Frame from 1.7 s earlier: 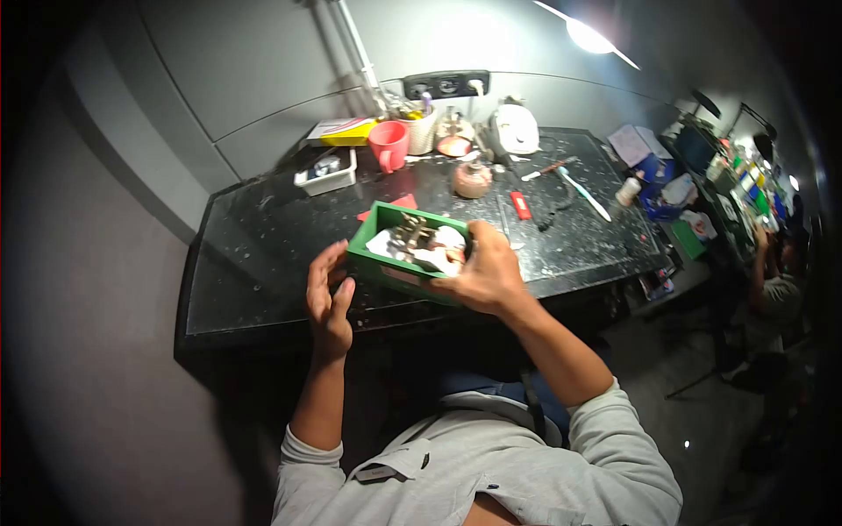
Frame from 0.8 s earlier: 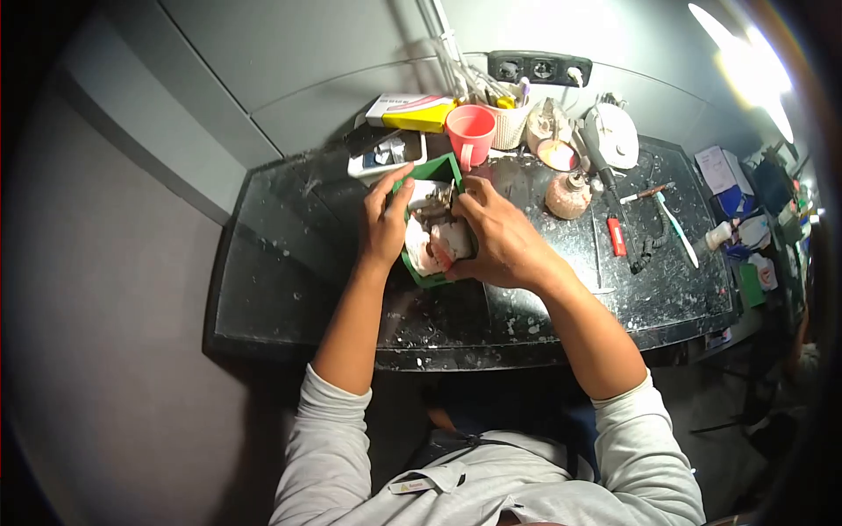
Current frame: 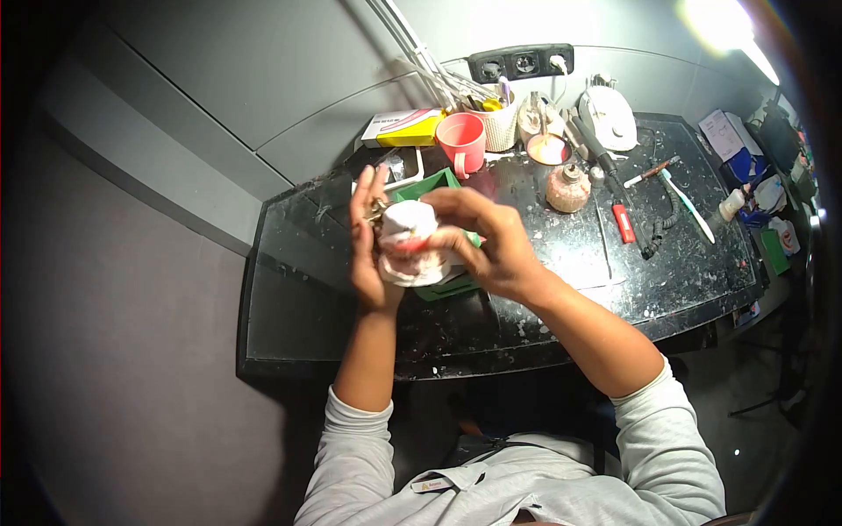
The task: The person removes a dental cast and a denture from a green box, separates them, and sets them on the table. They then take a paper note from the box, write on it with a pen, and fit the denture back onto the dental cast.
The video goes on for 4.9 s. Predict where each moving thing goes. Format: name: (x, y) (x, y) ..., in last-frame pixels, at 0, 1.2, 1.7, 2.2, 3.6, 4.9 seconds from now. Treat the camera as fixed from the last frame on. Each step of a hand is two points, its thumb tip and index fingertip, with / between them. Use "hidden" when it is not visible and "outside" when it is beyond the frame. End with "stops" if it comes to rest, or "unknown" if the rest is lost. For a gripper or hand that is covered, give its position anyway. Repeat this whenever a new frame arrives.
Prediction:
hinged plaster dental cast: (409, 242) (418, 233) (439, 246) (441, 247) (428, 246) (352, 219)
pink denture: (412, 246) (424, 199) (446, 207) (447, 214) (451, 217) (473, 199)
left hand: (349, 214)/(368, 168) (367, 207)/(406, 183) (411, 215)/(419, 215) (410, 217)/(420, 218) (423, 255)/(390, 242) (324, 217)/(342, 197)
right hand: (431, 235)/(429, 199) (432, 244)/(440, 173) (467, 207)/(464, 185) (472, 206)/(467, 192) (447, 239)/(439, 194) (521, 212)/(462, 152)

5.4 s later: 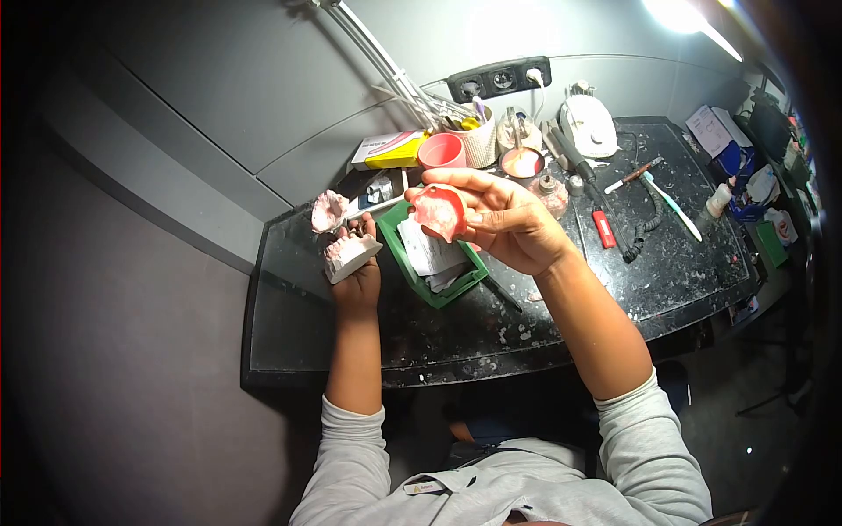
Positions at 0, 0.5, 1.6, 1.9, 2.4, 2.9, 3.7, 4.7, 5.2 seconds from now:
pink denture: (438, 212) (439, 215) (453, 199) (477, 185) (492, 193) (489, 169) (482, 162) (485, 164) (489, 166)
right hand: (480, 220)/(430, 172) (468, 222)/(432, 176) (471, 199)/(460, 166) (501, 187)/(502, 172) (515, 213)/(520, 199) (499, 188)/(480, 166) (493, 179)/(462, 154) (501, 174)/(474, 152) (504, 182)/(475, 162)

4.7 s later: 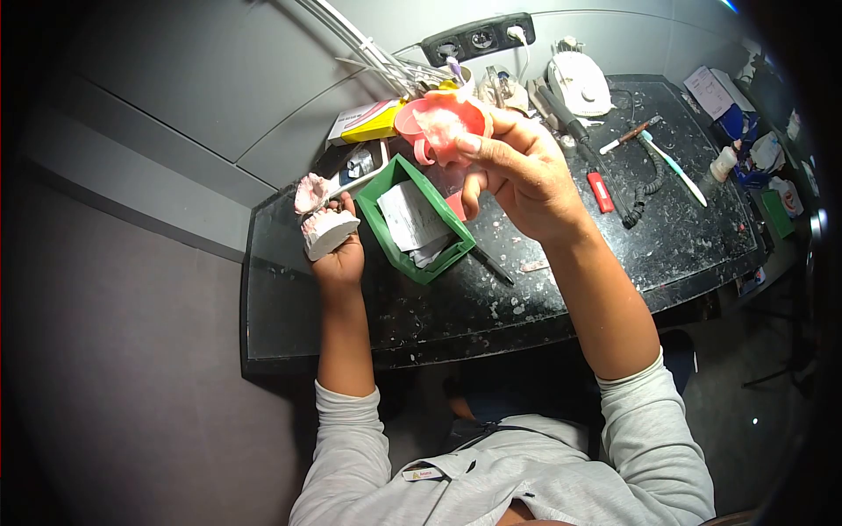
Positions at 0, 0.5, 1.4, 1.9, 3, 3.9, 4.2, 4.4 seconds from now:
pink denture: (450, 126) (456, 128) (415, 196) (444, 213) (420, 180) stops
right hand: (468, 136)/(438, 114) (473, 144)/(439, 126) (429, 200)/(422, 177) (444, 199)/(456, 187) (433, 167)/(416, 137) (435, 167)/(422, 150) (439, 170)/(423, 144) (440, 174)/(422, 144)

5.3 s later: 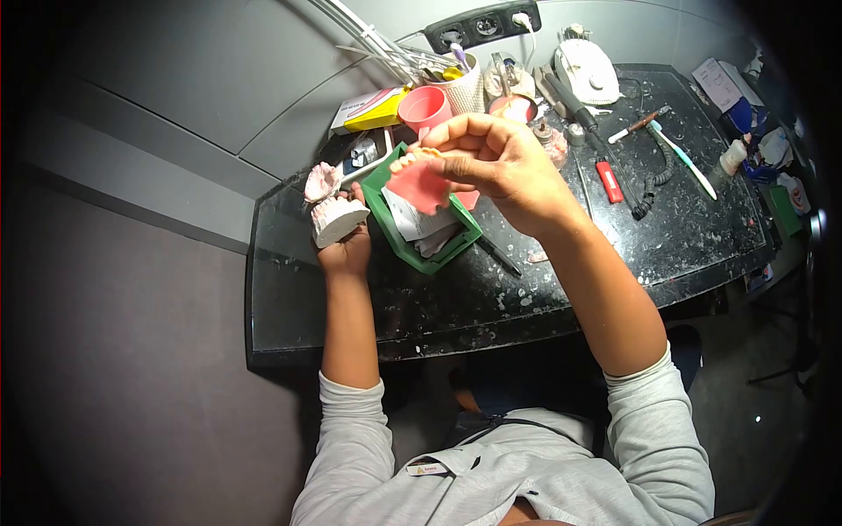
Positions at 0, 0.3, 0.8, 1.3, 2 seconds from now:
pink denture: (421, 180) (456, 181) (461, 167) hidden hidden
left hand: (314, 198)/(321, 175) (315, 199)/(322, 179) (313, 202)/(323, 187) (304, 203)/(314, 182) (310, 210)/(320, 196)
right hand: (439, 161)/(431, 134) (448, 141)/(445, 145) (449, 149)/(435, 156) (481, 182)/(483, 177) (442, 216)/(435, 201)

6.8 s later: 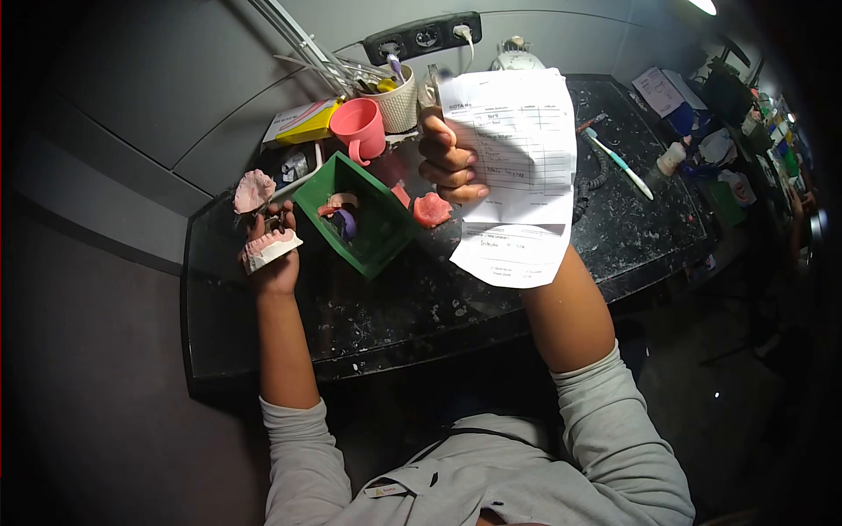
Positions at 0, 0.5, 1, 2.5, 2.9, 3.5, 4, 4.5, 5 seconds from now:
hinged plaster dental cast: (264, 225) (269, 228) (272, 247) (265, 253) (274, 252) (281, 248) stops
white paper notes: hidden hidden (489, 171) (324, 184) (331, 212) (340, 216) stops
small spirit burner cap: hidden hidden hidden (515, 143) (515, 143) (509, 140) (498, 117) (475, 131) (475, 135)
left hand: (253, 216)/(258, 198) (255, 217)/(263, 196) (256, 232)/(274, 209) (270, 235)/(265, 199) (295, 227)/(271, 202) (256, 229)/(277, 200) stops

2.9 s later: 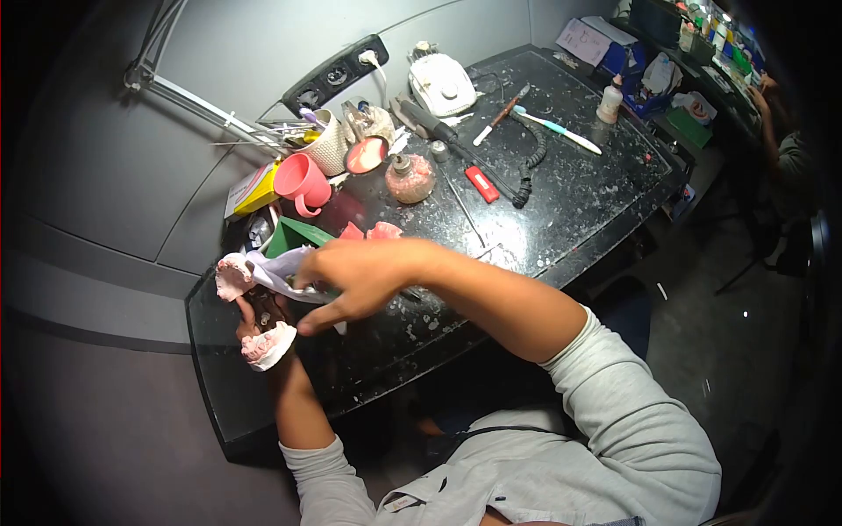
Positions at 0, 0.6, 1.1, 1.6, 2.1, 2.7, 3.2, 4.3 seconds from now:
hinged plaster dental cast: (257, 316) (259, 311) (261, 311) (262, 310) (261, 311) (265, 310) (255, 311) (235, 309)
white paper notes: (284, 272) (293, 273) (293, 273) (293, 273) (293, 273) (293, 273) (284, 261) (305, 270)
small spirit burner cap: (438, 150) (436, 147) (411, 133) (394, 154) (397, 157) stops
left hand: (267, 289)/(243, 272) (235, 300)/(243, 272) (236, 300)/(243, 272) (233, 299)/(243, 270) (233, 300)/(242, 272) (237, 297)/(247, 265) (226, 303)/(233, 273) (212, 304)/(214, 278)
right hand: (314, 325)/(313, 290) (448, 152)/(429, 136) (413, 144)/(409, 120) (403, 163)/(400, 139) (399, 165)/(406, 145) (343, 225)/(361, 193) (328, 245)/(338, 242) (365, 281)/(351, 269)

